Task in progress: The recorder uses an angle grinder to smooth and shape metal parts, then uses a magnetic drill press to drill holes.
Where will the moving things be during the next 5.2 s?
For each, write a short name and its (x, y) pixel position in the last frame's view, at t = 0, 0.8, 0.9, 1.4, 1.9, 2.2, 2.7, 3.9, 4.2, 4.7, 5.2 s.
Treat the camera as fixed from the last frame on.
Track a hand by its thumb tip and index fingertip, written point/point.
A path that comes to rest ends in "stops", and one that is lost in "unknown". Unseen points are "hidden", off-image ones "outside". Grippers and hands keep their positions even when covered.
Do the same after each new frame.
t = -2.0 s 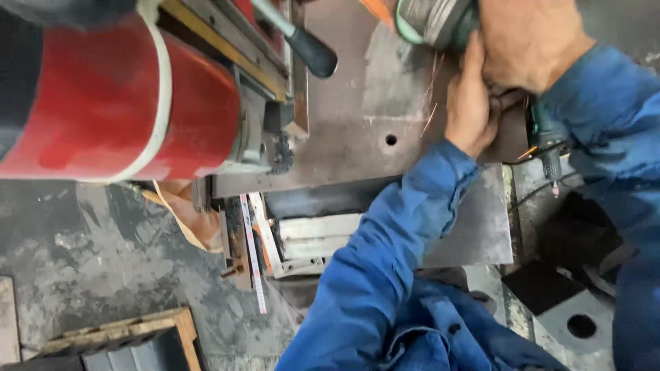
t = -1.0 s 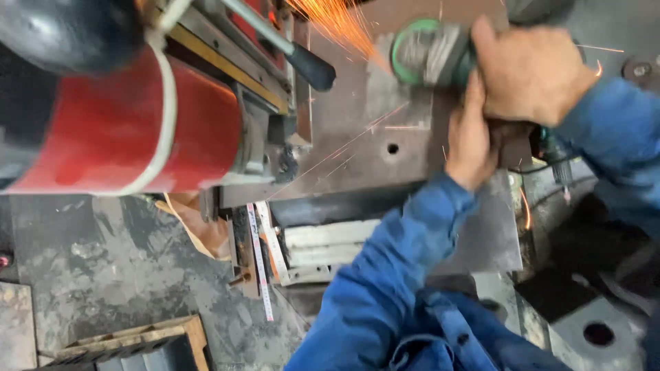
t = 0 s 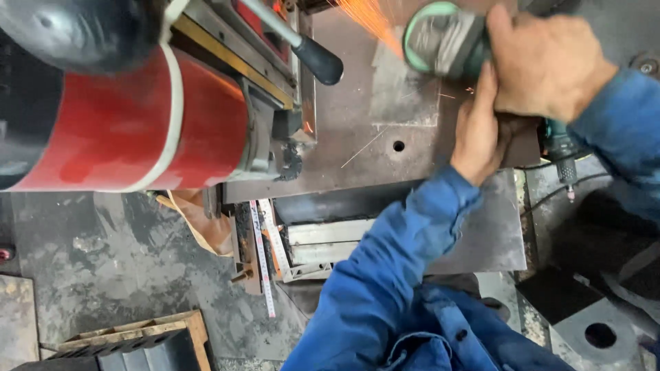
green angle grinder: (485, 54) (484, 51) (481, 69) (477, 68) (475, 59) (462, 60) (584, 102) (608, 268) (607, 265) (617, 254) (613, 181)
left hand: (485, 69)/(514, 62) (482, 75)/(514, 73) (481, 79)/(511, 68) (472, 83)/(500, 73) (469, 74)/(498, 77) (452, 78)/(483, 69) (607, 250)/(558, 174) (454, 81)/(427, 41) (464, 108)/(443, 65) (498, 163)/(481, 137) (542, 266)/(534, 221)
right hand: (492, 80)/(506, 26) (494, 81)/(503, 31) (489, 87)/(497, 36) (479, 87)/(490, 38) (477, 77)/(490, 20) (461, 81)/(477, 28) (546, 135)/(605, 81) (625, 254)/(606, 251) (620, 250)/(604, 248) (635, 237)/(619, 230) (651, 148)/(607, 162)

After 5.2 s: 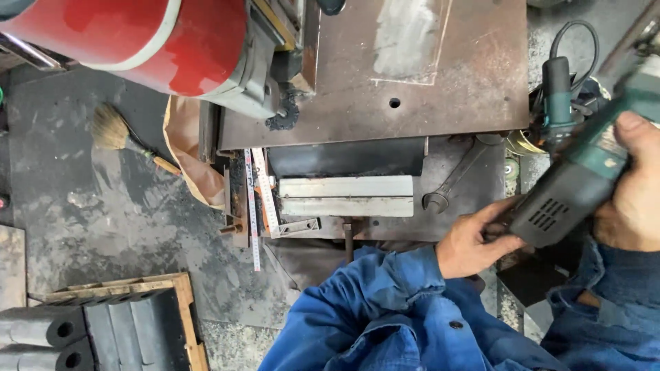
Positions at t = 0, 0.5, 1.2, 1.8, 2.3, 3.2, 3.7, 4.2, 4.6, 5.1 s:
green angle grinder: (596, 160) (546, 76) (469, 47) (471, 41) (471, 49) (485, 31) (479, 41) (471, 52) (472, 55) (471, 47)
left hand: (520, 242)/(517, 200) (497, 194)/(503, 145) (475, 47)/(500, 46) (473, 48)/(500, 43) (474, 53)/(504, 51) (476, 80)/(503, 82) (478, 60)/(507, 62) (466, 60)/(497, 62) (469, 62)/(497, 60) (467, 58)/(493, 55)
right hand: (635, 126)/(592, 141) (533, 80)/(570, 35) (474, 57)/(486, 8) (478, 62)/(486, 14) (476, 66)/(489, 21) (485, 62)/(495, 14) (484, 71)/(498, 28) (473, 75)/(487, 24) (471, 65)/(492, 20) (470, 59)/(493, 10)

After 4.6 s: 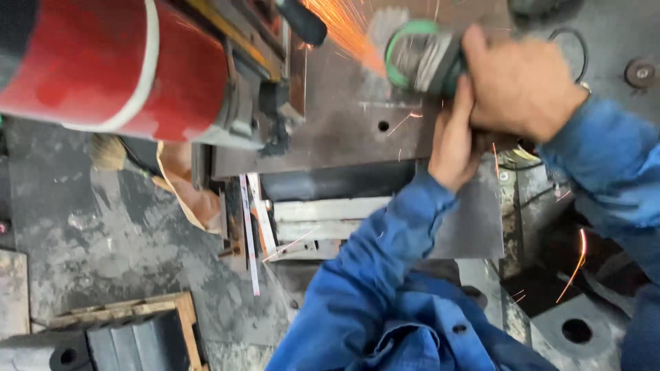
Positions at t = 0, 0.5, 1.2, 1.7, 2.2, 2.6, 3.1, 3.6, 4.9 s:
green angle grinder: (464, 72) (463, 64) (471, 46) (477, 61) (471, 57) (466, 43) (498, 52) (633, 207) outside
left hand: (461, 79)/(490, 74) (459, 76)/(486, 69) (465, 63)/(490, 58) (478, 56)/(502, 50) (470, 67)/(496, 61) (463, 73)/(485, 68) (489, 100)/(503, 103) (567, 300)/(580, 236) (471, 12)/(501, 5)
right hand: (464, 82)/(482, 38) (463, 76)/(483, 27) (468, 74)/(488, 30) (482, 73)/(500, 23) (474, 69)/(493, 24) (464, 77)/(482, 40) (493, 83)/(528, 33) (625, 182)/(611, 190) (478, 24)/outside

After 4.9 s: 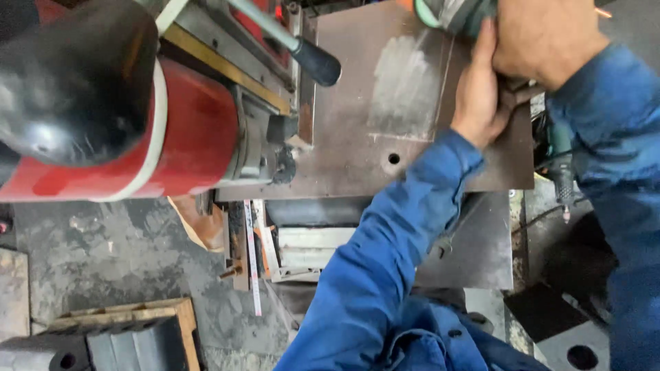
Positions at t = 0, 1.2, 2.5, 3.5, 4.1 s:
green angle grinder: (490, 21) (485, 55) (491, 70) (609, 284) (571, 239)
left hand: (483, 41)/(514, 35) (479, 64)/(518, 62) (498, 112)/(514, 98) (582, 336)/(552, 309) (635, 210)/(631, 193)
right hand: (489, 53)/(509, 13) (489, 70)/(504, 15) (486, 93)/(522, 43) (605, 279)/(591, 270) (577, 238)/(555, 240)

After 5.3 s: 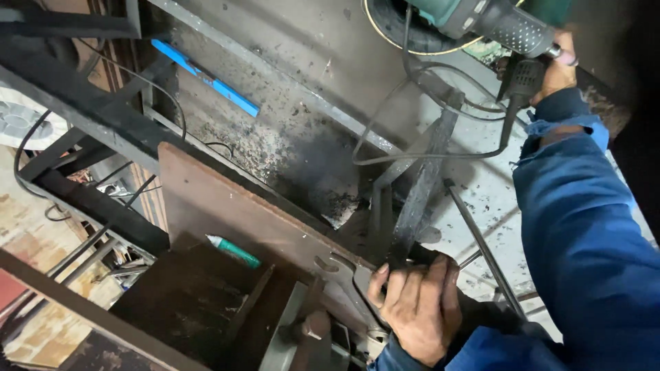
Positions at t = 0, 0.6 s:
green angle grinder: (538, 36) (517, 53)
left hand: (456, 271)/(444, 259) (453, 255)/(442, 242)
right hand: (555, 32)/(539, 32) (507, 37)/(523, 27)

